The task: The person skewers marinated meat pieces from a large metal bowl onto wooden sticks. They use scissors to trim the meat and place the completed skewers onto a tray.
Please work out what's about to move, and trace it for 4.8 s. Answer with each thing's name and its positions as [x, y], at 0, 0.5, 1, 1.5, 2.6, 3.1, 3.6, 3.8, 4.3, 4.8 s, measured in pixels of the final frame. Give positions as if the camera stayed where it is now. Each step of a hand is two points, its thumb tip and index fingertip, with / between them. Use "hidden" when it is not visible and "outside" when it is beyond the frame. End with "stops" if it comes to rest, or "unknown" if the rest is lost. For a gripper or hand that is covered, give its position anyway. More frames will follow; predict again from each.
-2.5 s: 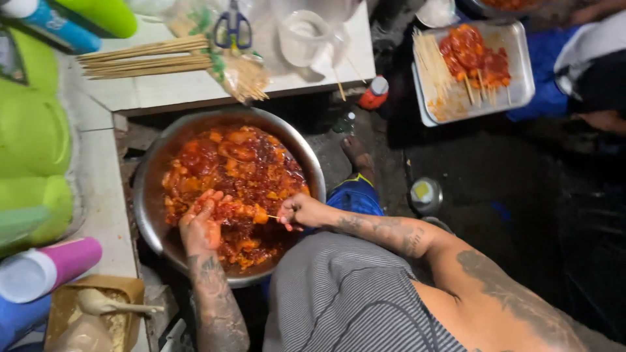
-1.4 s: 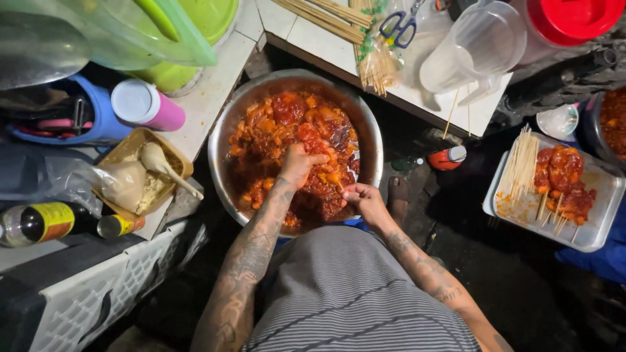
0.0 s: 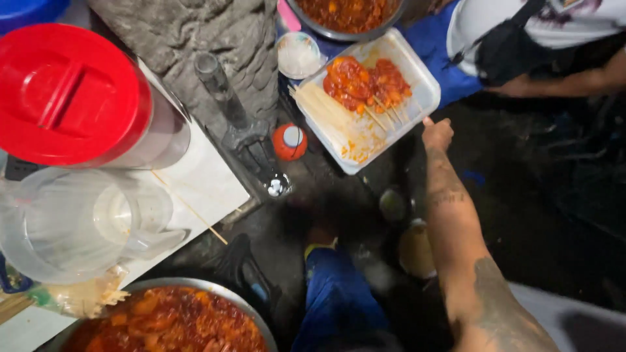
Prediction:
wooden skewer: hidden hidden hidden [120, 256] [221, 319] outside outside outside outside outside
left hand: [218, 318]/[217, 314] outside outside outside outside outside outside outside outside outside
right hand: [425, 117]/[441, 124] [336, 232]/[342, 228] [138, 283]/[140, 284] [135, 255]/[134, 253] outside outside outside outside outside outside

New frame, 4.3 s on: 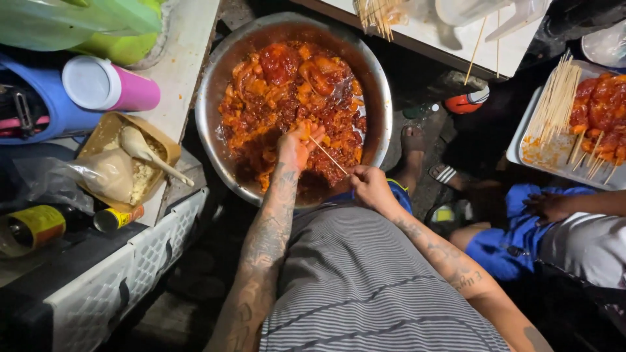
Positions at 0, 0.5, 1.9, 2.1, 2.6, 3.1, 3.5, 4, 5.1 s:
wooden skewer: [330, 156] [333, 154] [375, 132] [370, 130] [376, 131] [371, 129] [365, 129] [360, 129] [365, 134]
small orange meat chunk: [304, 131] [320, 142] [382, 149] [376, 147] [382, 148] [379, 146] [374, 147] [370, 145] [376, 150]
left hand: [302, 125]/[307, 121] [312, 125]/[321, 127] [313, 139]/[306, 148] [310, 137]/[307, 136] [308, 124]/[313, 110] [291, 140]/[289, 142] [287, 157]/[288, 153] [272, 152]/[269, 151] [288, 140]/[284, 136]
right hand: [349, 175]/[346, 177] [349, 171]/[343, 171] [386, 156]/[384, 158] [382, 154]/[379, 154] [386, 155]/[382, 155] [382, 153]/[379, 154] [378, 154]/[375, 154] [374, 152]/[370, 153] [381, 158]/[377, 159]

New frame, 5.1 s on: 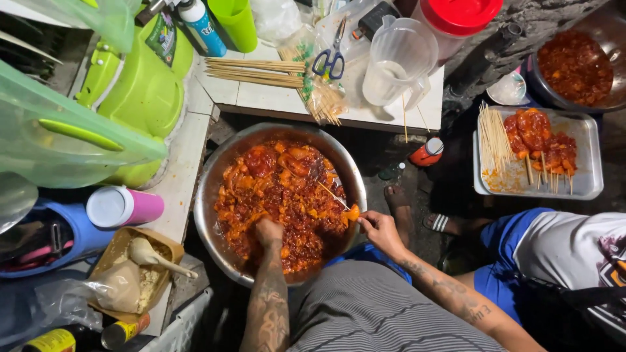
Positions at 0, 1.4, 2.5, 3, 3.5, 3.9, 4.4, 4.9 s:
wooden skewer: [339, 201] [333, 210] [316, 225] [311, 226] [313, 223] [311, 223] [315, 217] [308, 222]
small orange meat chunk: [352, 212] [347, 222] [331, 235] [324, 237] [327, 234] [325, 237] [331, 223] [324, 230]
red marinated meat slice: hidden [281, 235] [294, 212] stops
left hand: [278, 224]/[274, 221] [283, 229]/[283, 225] [294, 208]/[293, 205] [294, 208]/[293, 205] [288, 204]/[286, 202] [291, 203]/[288, 201] [285, 198]/[285, 200] [284, 197]/[284, 202]
right hand: [359, 218]/[355, 220] [354, 226]/[353, 228] [341, 242]/[336, 242] [335, 243]/[331, 244] [339, 239]/[335, 240] [335, 242]/[330, 242] [340, 233]/[333, 228] [334, 238]/[333, 243]

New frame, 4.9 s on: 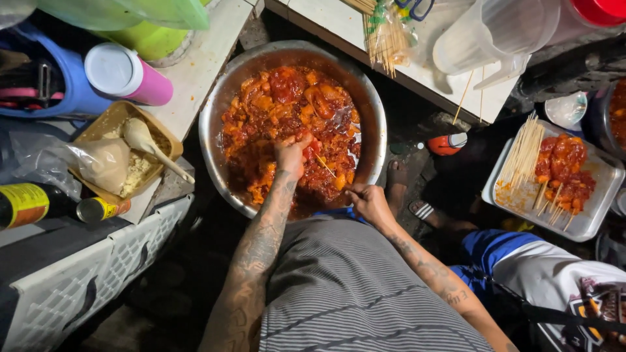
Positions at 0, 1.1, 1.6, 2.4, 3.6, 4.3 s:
left hand: [309, 132]/[305, 137] [300, 134]/[293, 133] [304, 137]/[302, 137] [312, 133]/[304, 133] [307, 134]/[298, 138] [301, 134]/[293, 130]
right hand: [346, 192]/[344, 196] [341, 192]/[336, 187] [339, 195]/[333, 194] [341, 186]/[334, 188] [339, 192]/[334, 187] [344, 189]/[340, 184]

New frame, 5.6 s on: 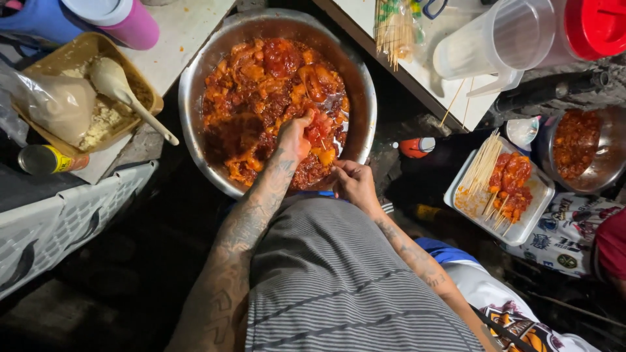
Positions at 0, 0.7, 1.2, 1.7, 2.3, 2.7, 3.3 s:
red marinated meat slice: [317, 127] [302, 121] [297, 122] [296, 123] [304, 129] [299, 127] [302, 131]
left hand: [311, 112]/[313, 111] [297, 106]/[290, 106] [294, 100]/[289, 97] [291, 106]/[287, 106] [311, 117]/[304, 113] [290, 109]/[287, 103] [300, 109]/[295, 104]

